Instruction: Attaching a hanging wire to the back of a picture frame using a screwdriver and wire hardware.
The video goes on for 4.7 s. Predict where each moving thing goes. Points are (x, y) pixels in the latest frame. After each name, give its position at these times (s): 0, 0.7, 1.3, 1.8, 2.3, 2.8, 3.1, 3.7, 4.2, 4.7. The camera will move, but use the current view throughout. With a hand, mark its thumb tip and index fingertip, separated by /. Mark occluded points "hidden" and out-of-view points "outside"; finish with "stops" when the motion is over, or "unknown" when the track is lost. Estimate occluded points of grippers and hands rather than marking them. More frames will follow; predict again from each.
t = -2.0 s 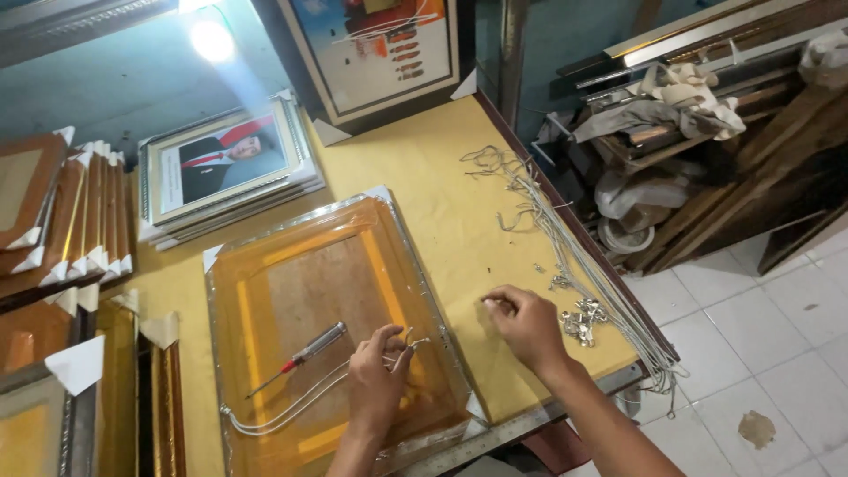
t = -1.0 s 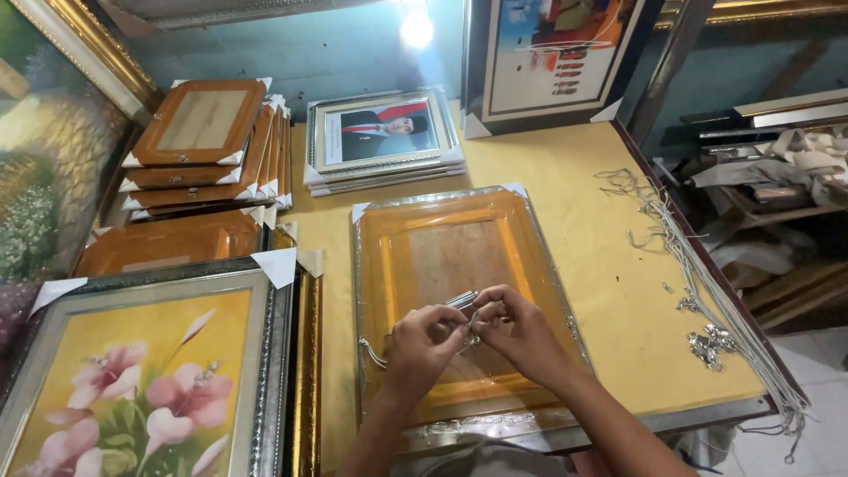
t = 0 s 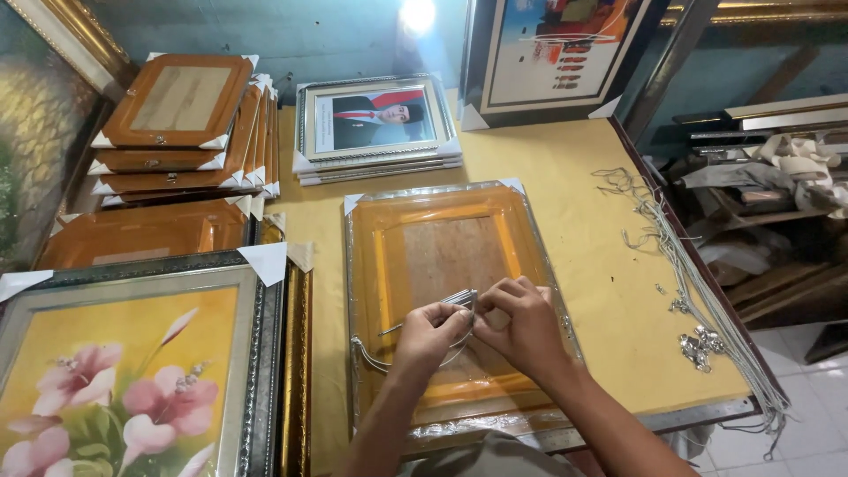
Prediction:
white hanging cord: (448, 356) (454, 352) (461, 340) (470, 339) (390, 362) (455, 358) (463, 354) (449, 360) stops
left hand: (470, 315)/(472, 311) (469, 320)/(470, 315) (457, 320)/(458, 310) (472, 301)/(465, 296) (475, 310)/(475, 308) (473, 317)/(476, 310) (474, 318)/(475, 314) (477, 320)/(470, 314) (478, 316)/(478, 308) (464, 291)/(460, 286)
right hand: (477, 319)/(480, 316) (476, 322)/(472, 317) (515, 276)/(510, 251) (485, 298)/(486, 294) (488, 307)/(488, 304) (484, 313)/(484, 308) (485, 318)/(485, 312) (480, 316)/(494, 315) (488, 316)/(500, 310) (484, 309)/(476, 304)

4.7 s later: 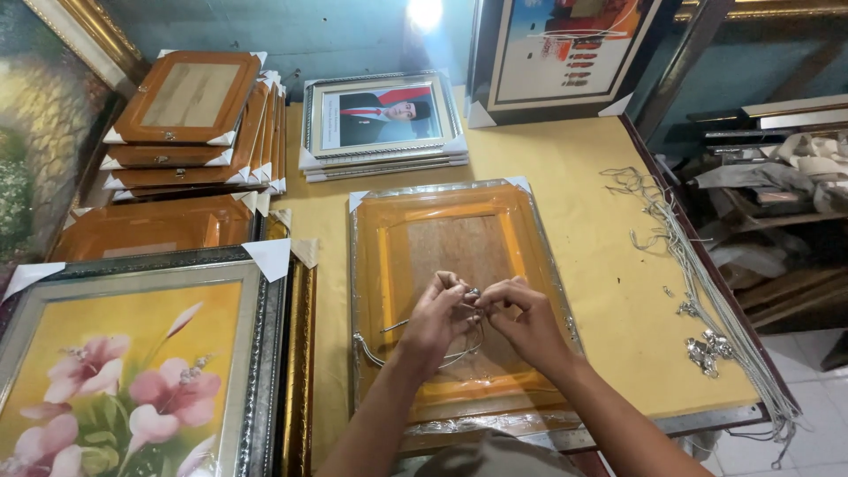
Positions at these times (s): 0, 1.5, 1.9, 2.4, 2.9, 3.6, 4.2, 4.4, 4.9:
white hanging cord: (453, 358) (371, 364) (419, 358) (485, 280) (385, 345) (445, 283) (422, 288) (423, 289) (431, 285)
small metal ring hanger: (477, 315) (484, 291) (494, 285) (505, 278) (488, 293) (552, 273) (504, 298) (489, 306) (453, 325)
left hand: (465, 291)/(460, 286) (474, 302)/(475, 292) (478, 305)/(475, 304) (477, 299)/(475, 277) (465, 303)/(463, 289) (417, 275)/(412, 270) (403, 334)/(401, 326) (419, 346)/(415, 332) (448, 323)/(447, 324)
right hand: (484, 310)/(477, 304) (489, 296)/(512, 305) (486, 301)/(512, 308) (511, 283)/(507, 272) (465, 298)/(474, 276) (548, 252)/(558, 259) (435, 336)/(440, 323) (436, 332)/(442, 326) (455, 335)/(459, 317)

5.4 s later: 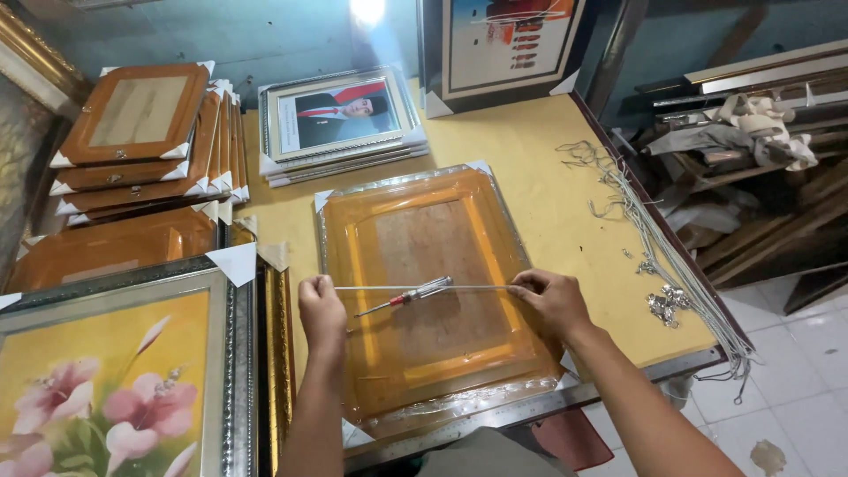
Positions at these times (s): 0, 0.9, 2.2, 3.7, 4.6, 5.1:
white hanging cord: (417, 288) (379, 260) (371, 254) (391, 240) (463, 283) (463, 283)
small metal ring hanger: (511, 288) (491, 282) (443, 274) (485, 240) (454, 259) (458, 255)
left hand: (328, 280)/(330, 282) (340, 263)/(357, 271) (435, 270)/(435, 268) (401, 256)/(409, 253) (451, 261)/(450, 253) (454, 259)/(457, 258)
right hand: (510, 290)/(510, 283) (490, 285)/(490, 279) (452, 270)/(447, 268) (488, 239)/(486, 236) (455, 259)/(453, 259) (456, 259)/(452, 262)

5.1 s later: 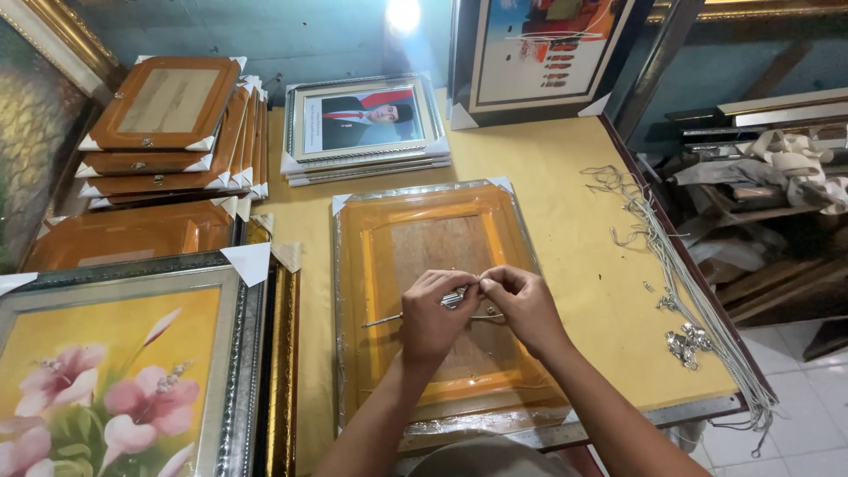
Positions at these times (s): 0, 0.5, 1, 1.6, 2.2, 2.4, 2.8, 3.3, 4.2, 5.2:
small metal ring hanger: (478, 281) (483, 282) (483, 282) (485, 281) (484, 282) (488, 282) (487, 282) (479, 282) (478, 284) (466, 312)
left hand: (473, 285)/(477, 284) (479, 286)/(482, 278) (475, 286)/(478, 281) (481, 287)/(482, 277) (481, 288)/(482, 278) (485, 287)/(485, 278) (485, 287)/(486, 280) (468, 282)/(473, 272) (479, 286)/(477, 277) (463, 316)/(467, 315)
right hand: (476, 284)/(471, 287) (483, 291)/(478, 284) (489, 284)/(484, 282) (488, 285)/(484, 281) (486, 291)/(479, 285) (491, 288)/(485, 282) (491, 285)/(484, 282) (489, 288)/(484, 290) (485, 287)/(477, 290) (465, 317)/(462, 311)

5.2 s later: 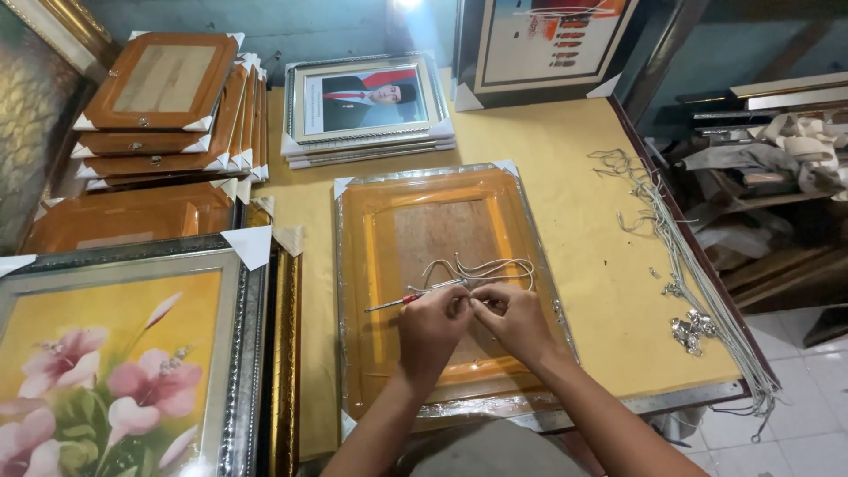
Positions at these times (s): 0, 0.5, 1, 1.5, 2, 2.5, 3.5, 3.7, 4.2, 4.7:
left hand: (467, 302)/(470, 300) (457, 307)/(463, 307) (456, 311)/(459, 304) (460, 313)/(464, 306) (460, 314)/(465, 312) (459, 311)/(460, 309) (464, 308)/(472, 302) (465, 309)/(472, 302) (462, 311)/(470, 307) (434, 291)/(440, 290)

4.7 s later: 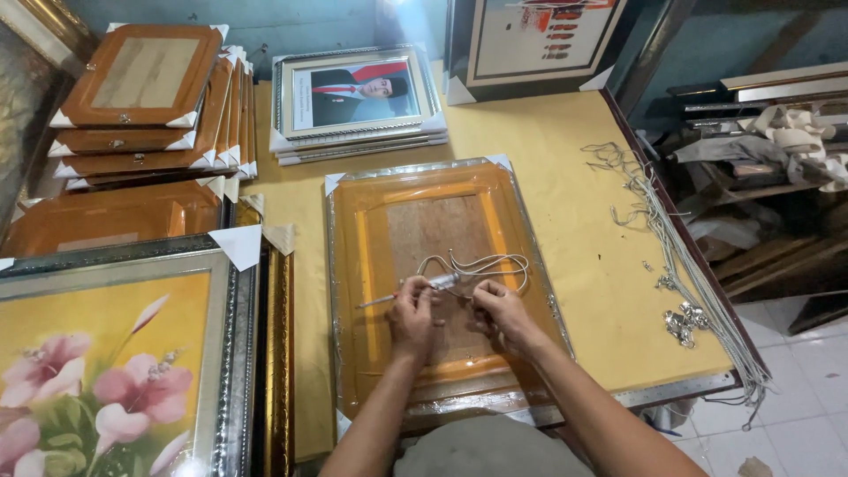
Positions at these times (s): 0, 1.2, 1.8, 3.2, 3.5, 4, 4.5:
screwdriver with clear and red handle: (409, 291) (372, 207) stops
left hand: (428, 290)/(434, 287) (450, 306)/(450, 301) (464, 309)/(462, 301) (467, 301)/(464, 294) (464, 302)/(461, 292) (467, 312)/(466, 300) (483, 311)/(477, 295)
right hand: (469, 298)/(473, 300) (503, 330)/(508, 335) (475, 304)/(481, 294) (473, 303)/(471, 284) (474, 302)/(466, 291) (476, 304)/(471, 303) (476, 304)/(478, 309)

